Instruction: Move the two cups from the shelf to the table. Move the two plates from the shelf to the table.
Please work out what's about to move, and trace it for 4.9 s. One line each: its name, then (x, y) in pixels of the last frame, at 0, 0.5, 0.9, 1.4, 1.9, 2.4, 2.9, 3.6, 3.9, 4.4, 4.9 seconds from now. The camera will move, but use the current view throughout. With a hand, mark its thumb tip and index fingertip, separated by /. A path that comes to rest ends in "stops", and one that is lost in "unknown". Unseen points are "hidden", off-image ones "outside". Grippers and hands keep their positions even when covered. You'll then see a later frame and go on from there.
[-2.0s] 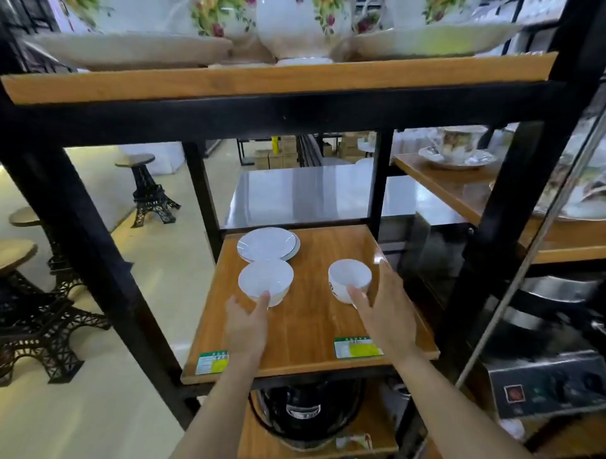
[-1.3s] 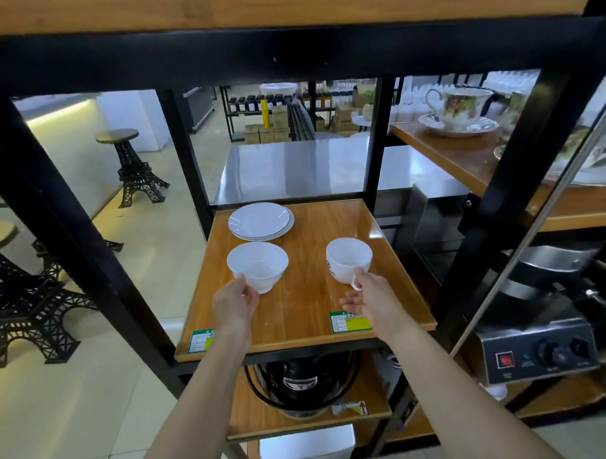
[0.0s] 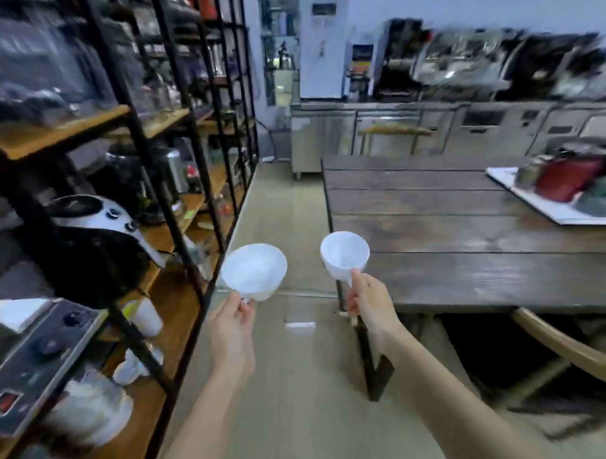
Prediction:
wide white cup: (254, 271) (377, 221) (397, 209) (403, 214) (400, 220) stops
small white cup with logo: (345, 255) (446, 226) (453, 218) (457, 223) stops
left hand: (241, 292)/(247, 299) (365, 230)/(369, 231) (388, 214)/(394, 213) (400, 226)/(408, 226) (404, 230)/(399, 238) (352, 228)/(326, 217) outside unknown
right hand: (355, 270)/(352, 289) (453, 235)/(449, 246) (460, 223)/(453, 229) (464, 230)/(459, 234) (469, 228)/(468, 240) (387, 222)/(392, 200) (81, 394)/(94, 319) unknown

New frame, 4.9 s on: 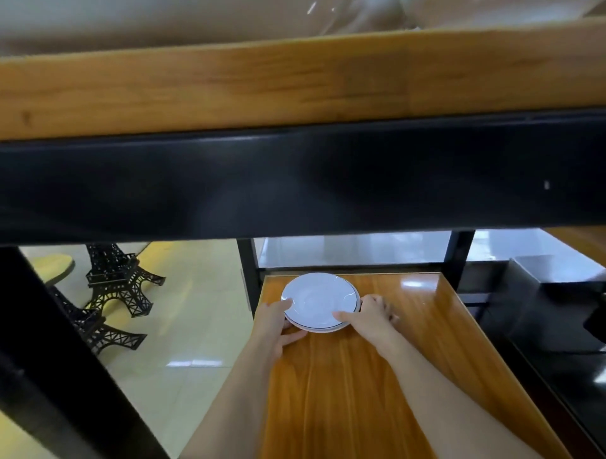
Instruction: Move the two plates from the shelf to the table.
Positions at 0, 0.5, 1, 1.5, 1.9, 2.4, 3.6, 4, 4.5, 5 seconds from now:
white saucer with dark rim: (320, 300) (342, 336) outside hidden hidden hidden hidden hidden hidden hidden
left hand: (293, 302)/(278, 303) (321, 342)/(301, 328) outside unknown
right hand: (334, 309)/(357, 301) (360, 350)/(381, 321) outside unknown

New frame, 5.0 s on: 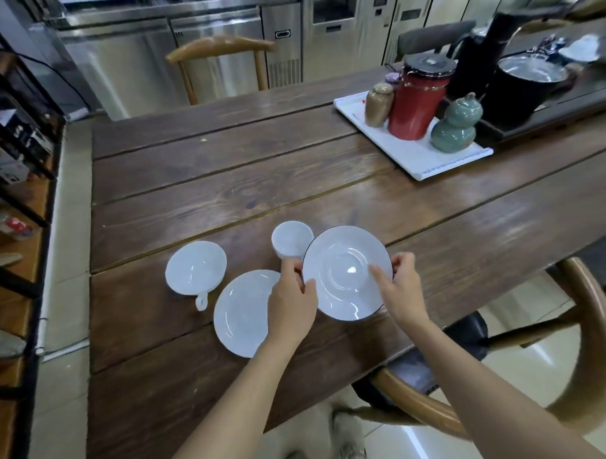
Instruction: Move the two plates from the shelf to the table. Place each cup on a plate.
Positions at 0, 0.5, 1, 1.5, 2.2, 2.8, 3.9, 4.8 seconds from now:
small white cup with logo: (293, 240) (293, 240) (293, 240) (293, 240) (330, 237) (366, 257) stops
white saucer with dark rim: (347, 273) (365, 268) (368, 267) (364, 272) stops
left hand: (315, 273)/(309, 262) (343, 279)/(335, 250) (335, 250)/(332, 250) (295, 262)/(263, 221) (335, 255)/(311, 227) (374, 277)/(348, 245) (246, 271)/(217, 241) (199, 287)/(174, 256)
right hand: (370, 263)/(387, 260) (386, 259)/(403, 259) (387, 231)/(399, 235) (313, 251)/(311, 212) (336, 257)/(335, 227) (379, 277)/(376, 250) (270, 276)/(260, 224) (206, 288)/(200, 244)

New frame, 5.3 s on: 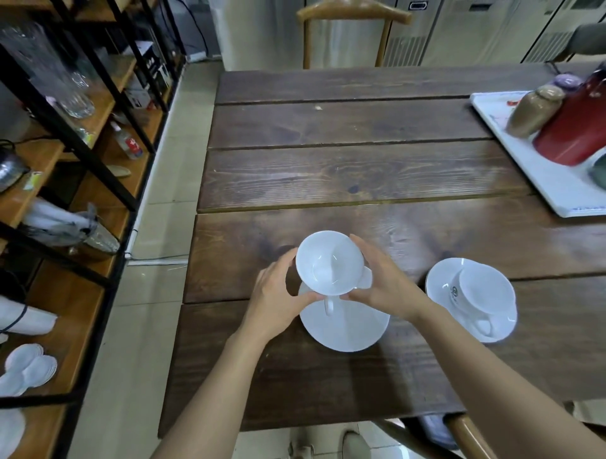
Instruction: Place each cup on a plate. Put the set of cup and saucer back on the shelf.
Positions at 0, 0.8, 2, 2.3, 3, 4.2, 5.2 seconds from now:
wide white cup: (329, 263) (345, 296) (151, 420) outside hidden hidden hidden
plain white saucer: (345, 315) (345, 315) (170, 434) outside hidden hidden hidden
left hand: (326, 288)/(302, 244) (311, 308)/(304, 277) outside/(98, 439) unknown
right hand: (330, 290)/(334, 237) (378, 314)/(366, 270) (184, 378)/(210, 357) outside unknown

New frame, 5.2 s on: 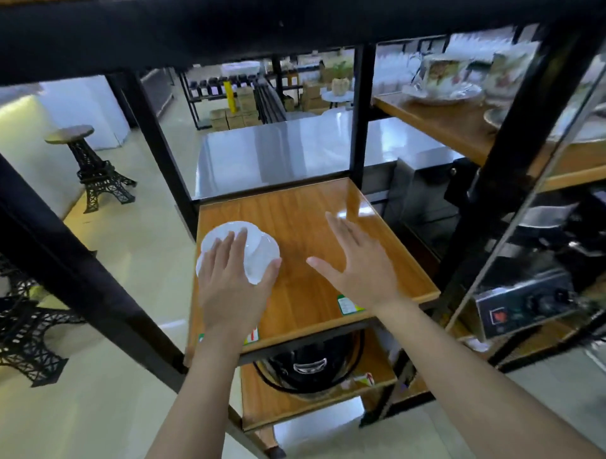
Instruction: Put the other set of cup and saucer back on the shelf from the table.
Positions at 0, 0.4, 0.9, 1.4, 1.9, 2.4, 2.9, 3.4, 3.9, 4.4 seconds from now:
small white cup with logo: hidden hidden hidden hidden hidden hidden hidden hidden outside (453, 342)
white saucer with dark rim: hidden hidden hidden hidden hidden hidden hidden hidden outside (457, 365)
left hand: (277, 258)/(243, 230) (534, 394)/(465, 320) unknown
right hand: (308, 254)/(326, 206) (592, 401)/outside unknown

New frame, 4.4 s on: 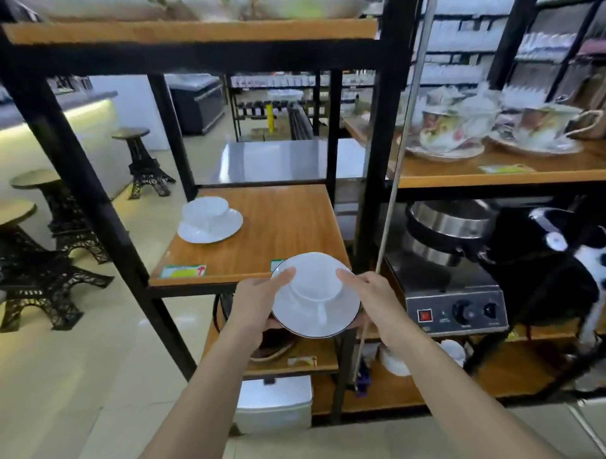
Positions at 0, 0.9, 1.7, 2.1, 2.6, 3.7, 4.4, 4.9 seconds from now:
wide white cup: (205, 213) (205, 213) (205, 213) (205, 213) (205, 213) (208, 211) (213, 214) (222, 211)
small white cup with logo: (315, 279) (290, 205) (293, 206) (292, 204) (280, 194) stops
white saucer with dark rim: (315, 296) (289, 216) (286, 211) stops
plain white saucer: (210, 226) (210, 226) (210, 226) (210, 226) (210, 226) (212, 227) (215, 230) (224, 226)
left hand: (294, 267)/(289, 275) (277, 196)/(272, 209) (270, 200)/(260, 188) (290, 207)/(281, 192) (219, 178)/(217, 170) (181, 204)/(191, 206) (181, 226)/(185, 223) (188, 220)/(192, 220)
right hand: (338, 267)/(346, 276) (304, 195)/(307, 206) (312, 204)/(317, 193) (302, 212)/(308, 196) (277, 185)/(278, 175) (221, 220)/(228, 199) (234, 226)/(239, 230) (245, 222)/(248, 223)

